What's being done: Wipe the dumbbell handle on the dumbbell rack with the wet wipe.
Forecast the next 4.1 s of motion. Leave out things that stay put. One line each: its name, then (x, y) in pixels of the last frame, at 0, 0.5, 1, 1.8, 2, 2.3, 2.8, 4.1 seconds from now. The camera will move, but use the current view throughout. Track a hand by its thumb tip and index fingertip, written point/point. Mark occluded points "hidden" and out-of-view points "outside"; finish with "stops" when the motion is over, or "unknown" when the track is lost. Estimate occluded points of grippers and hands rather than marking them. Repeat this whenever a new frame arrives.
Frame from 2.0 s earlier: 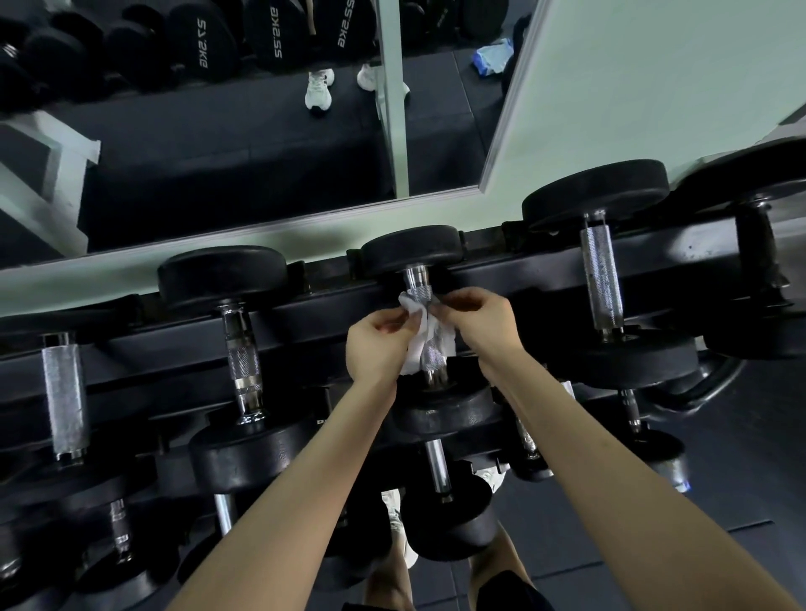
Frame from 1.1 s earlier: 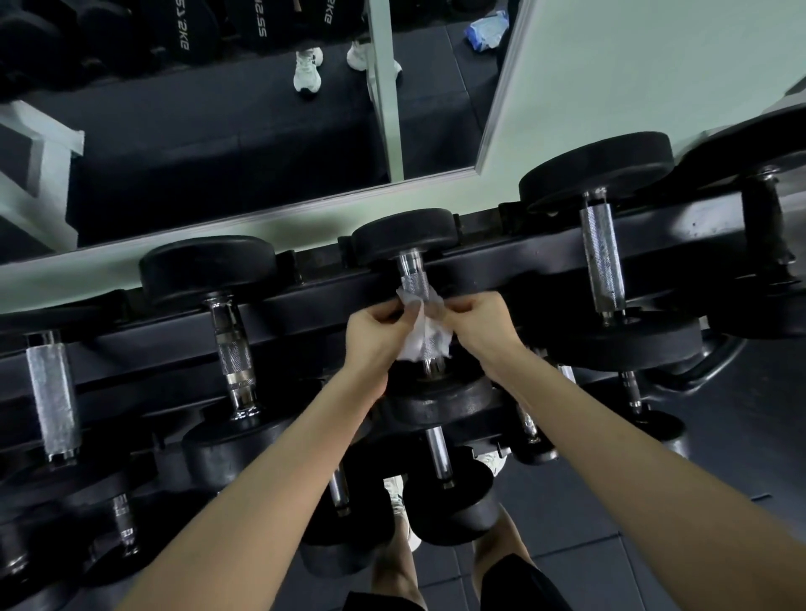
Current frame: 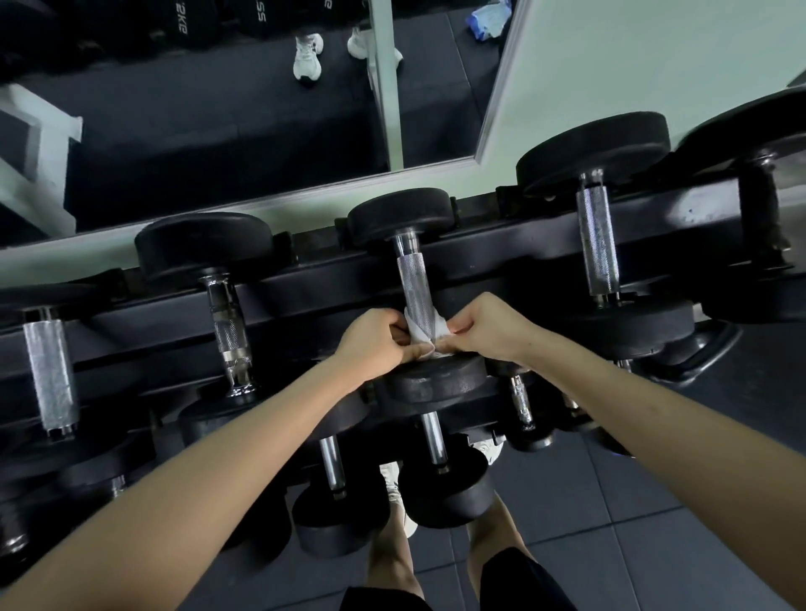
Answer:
white wet wipe: (428, 331) (427, 329) (423, 325) (412, 259) (414, 268) (410, 250) (410, 260) (374, 435)
left hand: (434, 349)/(418, 333) (435, 342)/(416, 336) (429, 323)/(416, 328) (409, 250)/(405, 248) (412, 269)/(404, 250) (411, 254)/(408, 248) (408, 250)/(411, 252) (329, 417)/(320, 405)
right hand: (432, 347)/(471, 352) (426, 343)/(453, 350) (416, 341)/(457, 345) (410, 263)/(410, 264) (413, 280)/(412, 267) (411, 244)/(409, 252) (406, 243)/(410, 253) (438, 420)/(416, 365)

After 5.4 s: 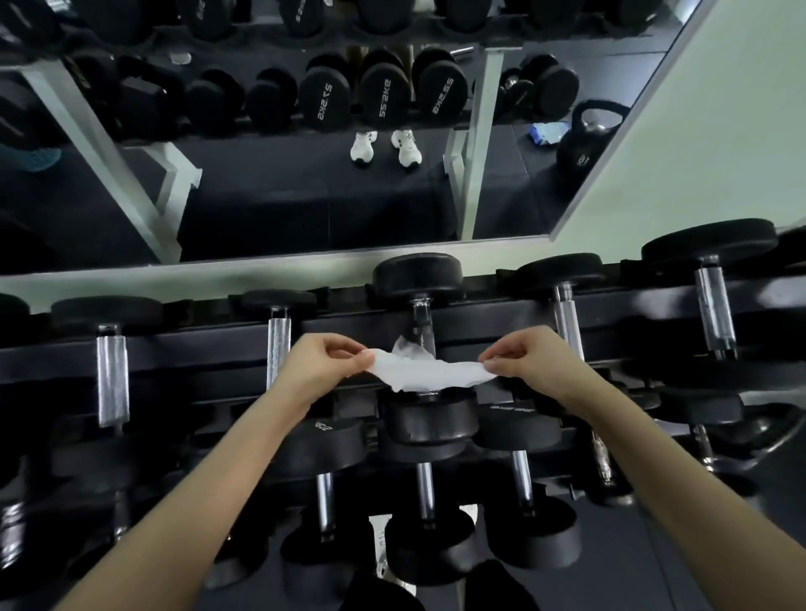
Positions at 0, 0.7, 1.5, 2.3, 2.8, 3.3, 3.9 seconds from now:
white wet wipe: (424, 369) (415, 345) (419, 352) (422, 348) (421, 357) (420, 369) (422, 376)
left hand: (376, 358)/(372, 358) (398, 333)/(389, 331) (418, 320)/(421, 328) (417, 313)/(422, 316) (428, 313)/(427, 327) (432, 346)/(423, 347) (427, 370)/(420, 355)
right hand: (484, 367)/(477, 366) (435, 334)/(438, 329) (425, 319)/(421, 324) (425, 317)/(420, 316) (427, 321)/(423, 323) (418, 346)/(421, 346) (423, 378)/(424, 369)

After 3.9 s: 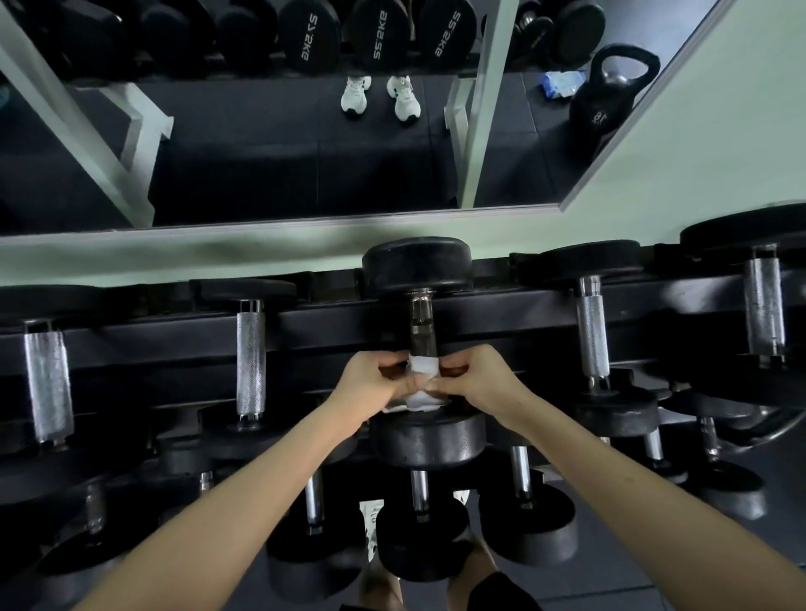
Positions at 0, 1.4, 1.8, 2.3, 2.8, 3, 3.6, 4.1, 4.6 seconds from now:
white wet wipe: (421, 383) (423, 387) (420, 347) (422, 323) (426, 378) (427, 389) (392, 391) (227, 388) (240, 355)
left hand: (427, 377)/(419, 356) (431, 384)/(419, 372) (423, 321)/(415, 320) (416, 296)/(416, 302) (428, 363)/(419, 367) (440, 391)/(416, 387) (384, 380)/(373, 360) (192, 396)/(172, 388) (205, 376)/(209, 367)
right hand: (423, 387)/(423, 375) (417, 389)/(439, 346) (424, 328)/(432, 321) (425, 301)/(430, 300) (422, 363)/(436, 365) (423, 394)/(441, 384) (412, 372)/(407, 349) (280, 392)/(271, 386) (292, 381)/(280, 369)

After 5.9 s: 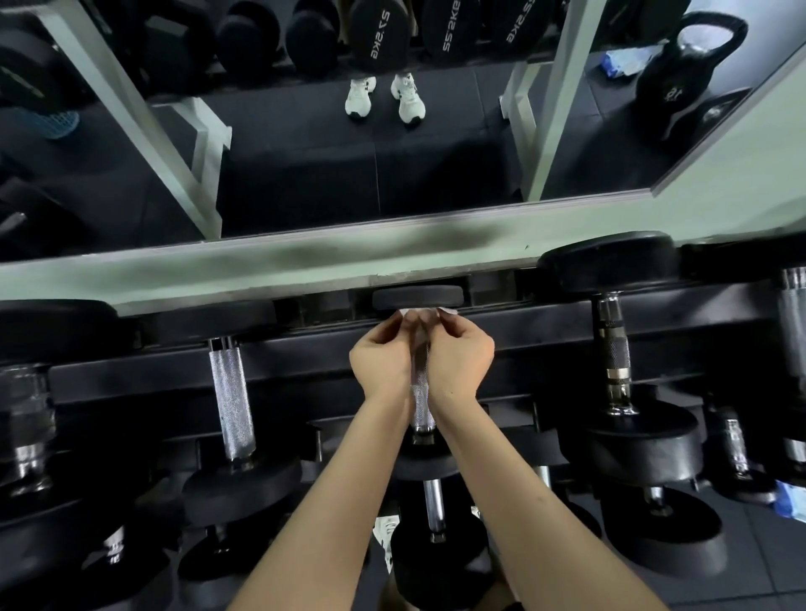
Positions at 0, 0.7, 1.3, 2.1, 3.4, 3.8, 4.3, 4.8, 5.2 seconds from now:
white wet wipe: (423, 325) (422, 349) (426, 411) (423, 382) (398, 355) (394, 331) (387, 341) (450, 347) (424, 356)
left hand: (415, 320)/(413, 314) (421, 351)/(413, 336) (434, 425)/(422, 399) (423, 384)/(409, 368) (400, 314)/(401, 282) (410, 293)/(409, 275) (400, 300)/(400, 280) stops
right hand: (432, 320)/(419, 315) (425, 349)/(428, 343) (423, 420)/(431, 418) (422, 391)/(427, 383) (417, 364)/(426, 381) (417, 322)/(415, 332) (412, 342)/(419, 311) (473, 359)/(467, 342) (420, 344)/(429, 335)

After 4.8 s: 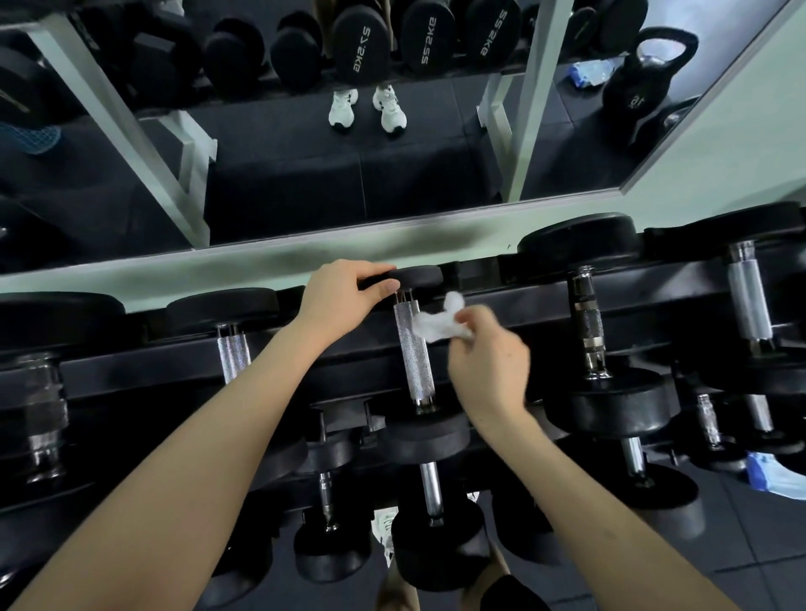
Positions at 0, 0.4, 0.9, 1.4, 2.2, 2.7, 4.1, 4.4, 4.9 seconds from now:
white wet wipe: (442, 322) (419, 334) (400, 306) (418, 370) (421, 326) (427, 390) (225, 383) (238, 381) (239, 353)
left hand: (398, 280)/(395, 265) (395, 277)/(395, 261) (396, 277)/(395, 260) (395, 277)/(396, 263) (393, 279)/(392, 265) (394, 280)/(393, 264) (187, 371)/(189, 359) (225, 371)/(232, 376) (225, 343)/(232, 348)
right hand: (463, 332)/(457, 318) (415, 323)/(423, 315) (413, 303)/(404, 298) (419, 374)/(425, 357) (414, 321)/(413, 322) (427, 389)/(431, 408) (258, 349)/(268, 344) (226, 374)/(252, 362) (244, 345)/(240, 367)

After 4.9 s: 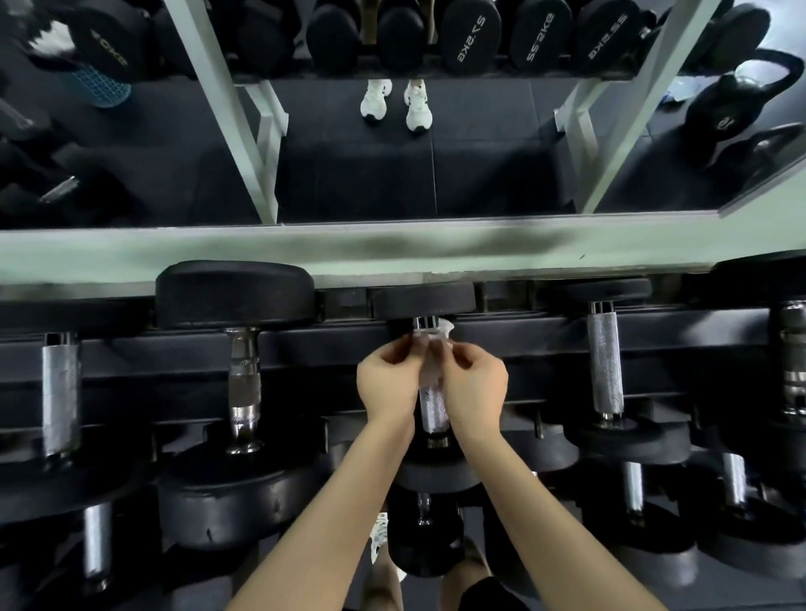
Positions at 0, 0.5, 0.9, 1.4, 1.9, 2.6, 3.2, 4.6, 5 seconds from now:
white wet wipe: (433, 345) (428, 330) (430, 340) (432, 358) (433, 393) (436, 408) (434, 382) (430, 348) (433, 389)
left hand: (423, 334)/(422, 338) (425, 334)/(432, 331) (425, 337)/(427, 341) (429, 361)/(425, 356) (434, 381)/(429, 392) (435, 405)/(426, 396) (434, 364)/(431, 362) (431, 338)/(436, 335) (446, 418)/(432, 399)
right hand: (440, 337)/(433, 359) (439, 341)/(427, 355) (436, 342)/(431, 353) (431, 361)/(433, 382) (433, 390)/(447, 407) (423, 420)/(441, 411) (429, 371)/(430, 369) (436, 331)/(434, 329) (433, 406)/(447, 428)

